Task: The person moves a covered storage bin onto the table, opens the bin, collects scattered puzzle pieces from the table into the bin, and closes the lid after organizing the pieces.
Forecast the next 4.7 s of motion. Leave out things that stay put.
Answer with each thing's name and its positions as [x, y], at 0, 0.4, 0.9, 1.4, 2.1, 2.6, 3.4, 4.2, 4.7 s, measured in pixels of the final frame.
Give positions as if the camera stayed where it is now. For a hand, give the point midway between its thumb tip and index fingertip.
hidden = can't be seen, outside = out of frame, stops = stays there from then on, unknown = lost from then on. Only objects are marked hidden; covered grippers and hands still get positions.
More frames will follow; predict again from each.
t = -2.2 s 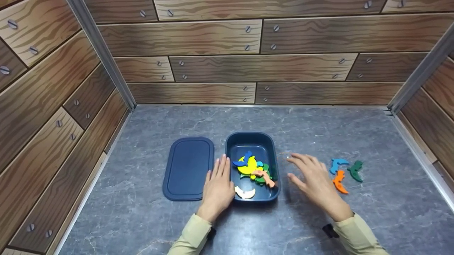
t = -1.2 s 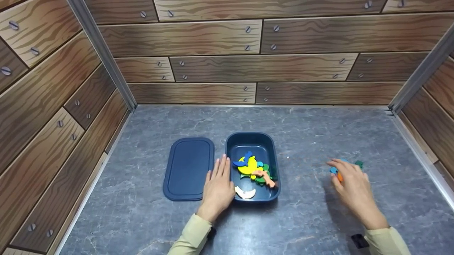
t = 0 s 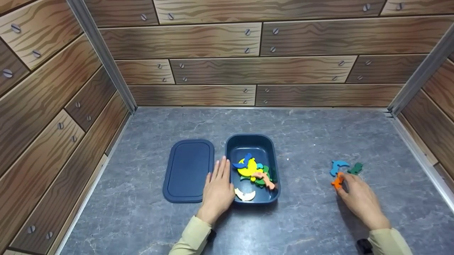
orange curved puzzle piece: [338, 183] [337, 183] [338, 180] [338, 180] [331, 174] [321, 169] [303, 162] [273, 157] [255, 159]
right hand: [341, 184] [339, 185] [339, 183] [340, 183] [332, 178] [325, 175] [307, 168] [280, 163] [262, 166]

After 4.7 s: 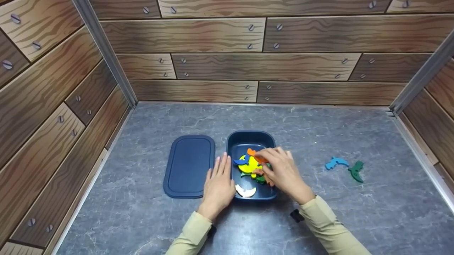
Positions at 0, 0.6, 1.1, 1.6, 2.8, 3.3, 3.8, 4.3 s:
orange curved puzzle piece: [256, 156] [251, 169] stops
right hand: [263, 163] [265, 165] [285, 162] [312, 161] [350, 164] [359, 166] [358, 171] [357, 173]

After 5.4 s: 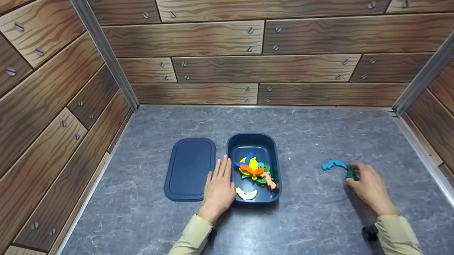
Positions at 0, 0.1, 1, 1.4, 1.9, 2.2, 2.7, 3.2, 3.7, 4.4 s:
dark green curved puzzle piece: [352, 173] [350, 173] [322, 164] [309, 160] [290, 157] [279, 158] [268, 159] [255, 162] [250, 191] [250, 191]
right hand: [351, 174] [350, 174] [323, 165] [310, 160] [293, 158] [283, 159] [273, 160] [260, 163] [257, 165] [279, 160]

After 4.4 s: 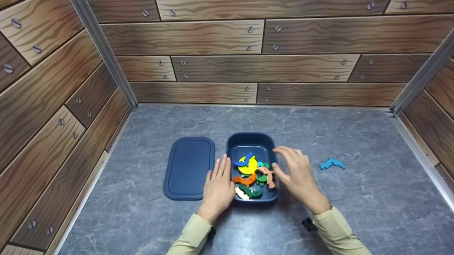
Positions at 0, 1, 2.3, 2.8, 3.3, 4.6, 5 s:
light blue curved puzzle piece: [332, 163] [332, 163] [329, 164] [328, 165] [327, 166] [318, 162] [313, 161]
right hand: [278, 159] [317, 159] [333, 165] [330, 167] [330, 169] [318, 165] [314, 163]

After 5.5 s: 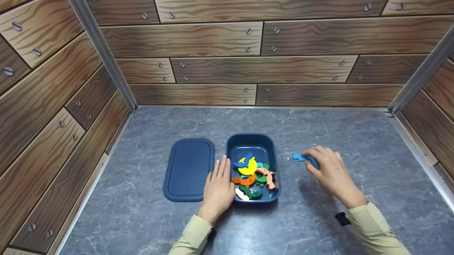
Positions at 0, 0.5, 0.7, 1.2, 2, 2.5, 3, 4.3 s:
light blue curved puzzle piece: [305, 159] [296, 156] [291, 157] [275, 158] [256, 159] [246, 172] [242, 173] [246, 173]
right hand: [307, 162] [298, 160] [293, 161] [279, 162] [261, 163] [254, 163] [252, 167] [212, 179]

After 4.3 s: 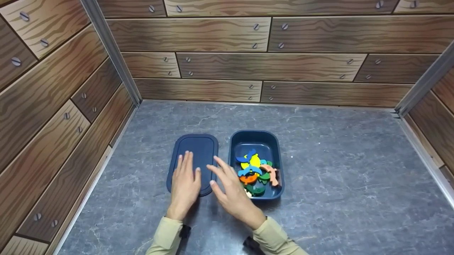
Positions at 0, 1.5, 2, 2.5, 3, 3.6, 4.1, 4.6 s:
dark blue bin lid: [194, 164] [193, 165] [192, 166] [192, 170] [187, 168] [193, 162] [204, 161] [214, 162]
left hand: [203, 163] [181, 172] [178, 171] [174, 183] [171, 183] [175, 177] [186, 176] [195, 177]
right hand: [215, 175] [215, 184] [214, 183] [217, 184] [214, 183] [220, 179] [232, 177] [244, 177]

